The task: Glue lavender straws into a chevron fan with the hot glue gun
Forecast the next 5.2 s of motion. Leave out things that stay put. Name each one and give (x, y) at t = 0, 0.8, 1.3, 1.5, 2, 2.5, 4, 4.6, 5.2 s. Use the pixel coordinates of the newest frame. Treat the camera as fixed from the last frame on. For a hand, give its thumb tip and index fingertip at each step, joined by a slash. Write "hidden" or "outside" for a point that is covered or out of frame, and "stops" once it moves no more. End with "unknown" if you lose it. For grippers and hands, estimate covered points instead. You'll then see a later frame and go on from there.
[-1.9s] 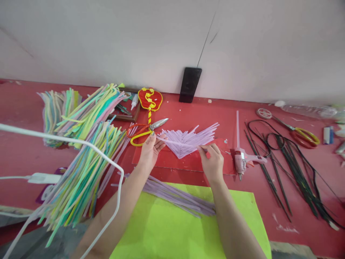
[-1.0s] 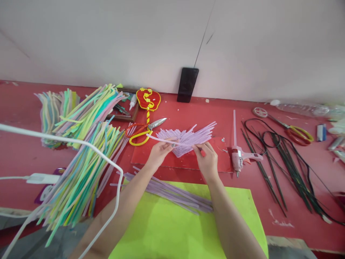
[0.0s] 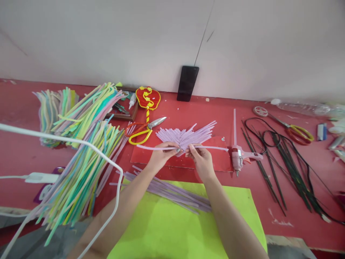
lavender pipe-cleaner straw: (182, 148) (182, 148) (181, 151) (181, 153) (181, 154) (181, 152) (184, 152) (187, 154) (191, 158)
left hand: (181, 150)/(177, 147) (180, 149)/(176, 148) (182, 152)/(177, 151) (184, 155)/(179, 154) (184, 159)/(181, 158) (181, 150)/(179, 150) (184, 158)/(184, 161) (188, 160)/(183, 166) (193, 169)/(183, 172)
right hand: (190, 146)/(188, 148) (184, 147)/(182, 149) (185, 148)/(184, 155) (184, 149)/(183, 155) (181, 153)/(182, 153) (183, 152)/(186, 154) (185, 153)/(188, 156) (188, 150)/(180, 148) (198, 145)/(190, 144)

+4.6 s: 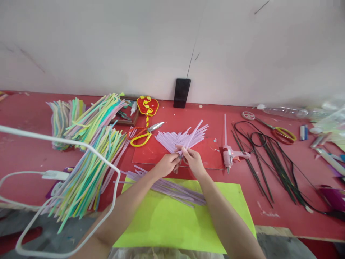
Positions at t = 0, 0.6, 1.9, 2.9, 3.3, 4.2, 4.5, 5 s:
lavender pipe-cleaner straw: (182, 153) (185, 156) (190, 157) (186, 151) (187, 149) (188, 150) (188, 152) (188, 154)
left hand: (183, 158)/(179, 164) (186, 165)/(179, 168) (188, 172)/(179, 175) (183, 162)/(182, 167) (182, 154)/(181, 161) (179, 158)/(177, 162) (180, 160)/(178, 164) (181, 162)/(178, 166)
right hand: (182, 148)/(176, 148) (191, 144)/(184, 144) (194, 143)/(191, 139) (185, 153)/(180, 155) (184, 150)/(183, 155) (190, 144)/(188, 150) (193, 144)/(190, 153) (195, 142)/(191, 152)

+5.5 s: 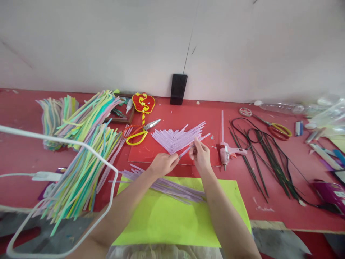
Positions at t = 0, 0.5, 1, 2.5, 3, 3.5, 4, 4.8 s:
left hand: (177, 159)/(175, 162) (174, 153)/(173, 156) (173, 155)/(172, 158) (177, 157)/(172, 164) stops
right hand: (196, 138)/(191, 147) (196, 138)/(191, 142) (196, 139)/(192, 146) (200, 138)/(202, 151) (192, 141)/(199, 154) (186, 145)/(193, 158) (187, 144)/(194, 158) (198, 138)/(203, 153)

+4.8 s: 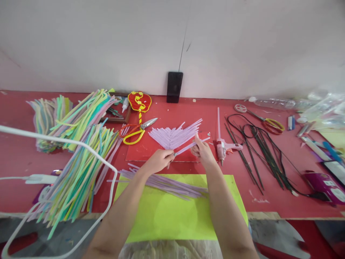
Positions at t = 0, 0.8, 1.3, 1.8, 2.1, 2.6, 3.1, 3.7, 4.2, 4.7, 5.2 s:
lavender pipe-cleaner straw: (184, 149) (183, 144) (183, 145) (183, 149) (179, 144) (180, 147) stops
left hand: (174, 157)/(170, 163) (173, 153)/(168, 160) (173, 153)/(169, 161) (177, 159)/(174, 165) (176, 147)/(175, 153) (178, 154)/(177, 161) (176, 151)/(175, 159) (175, 153)/(173, 159) (176, 154)/(173, 160) (177, 155)/(174, 161) (176, 152)/(174, 160)
right hand: (195, 134)/(200, 150) (198, 135)/(190, 133) (195, 136)/(190, 137) (190, 137)/(190, 143) (183, 140)/(182, 145) (181, 141)/(182, 149) stops

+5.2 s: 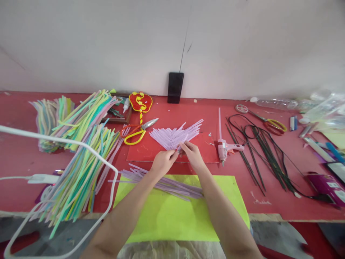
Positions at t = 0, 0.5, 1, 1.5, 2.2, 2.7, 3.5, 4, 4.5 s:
lavender pipe-cleaner straw: (180, 147) (179, 147) (181, 147) (181, 147) (181, 147) (180, 147) (174, 149) (171, 150) (175, 151)
left hand: (177, 153)/(175, 161) (177, 152)/(176, 161) (177, 153)/(176, 162) (176, 152)/(175, 160) (177, 152)/(175, 161) (177, 152)/(174, 161) (173, 148)/(174, 152) (163, 138)/(165, 141) (177, 148)/(173, 152)
right hand: (180, 143)/(181, 150) (180, 142)/(179, 150) (184, 140)/(181, 146) (184, 140)/(182, 146) (185, 140)/(182, 146) (183, 140)/(180, 148) (175, 146)/(176, 148) (184, 140)/(184, 144) (187, 139)/(187, 142)

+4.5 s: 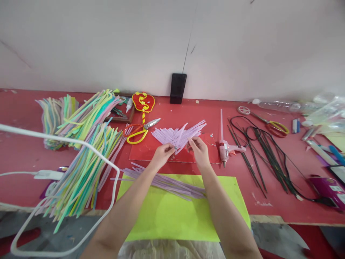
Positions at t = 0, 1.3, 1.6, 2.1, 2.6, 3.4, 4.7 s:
left hand: (179, 148)/(174, 151) (176, 146)/(173, 149) (178, 147)/(174, 148) (182, 152)/(178, 151) (180, 151)/(175, 151) (174, 143)/(173, 148) (165, 148)/(166, 146)
right hand: (190, 139)/(189, 142) (180, 145)/(181, 149) (181, 145)/(181, 148) (181, 146)/(182, 150) (181, 146)/(181, 150) (179, 145)/(181, 149) (172, 149)/(176, 155)

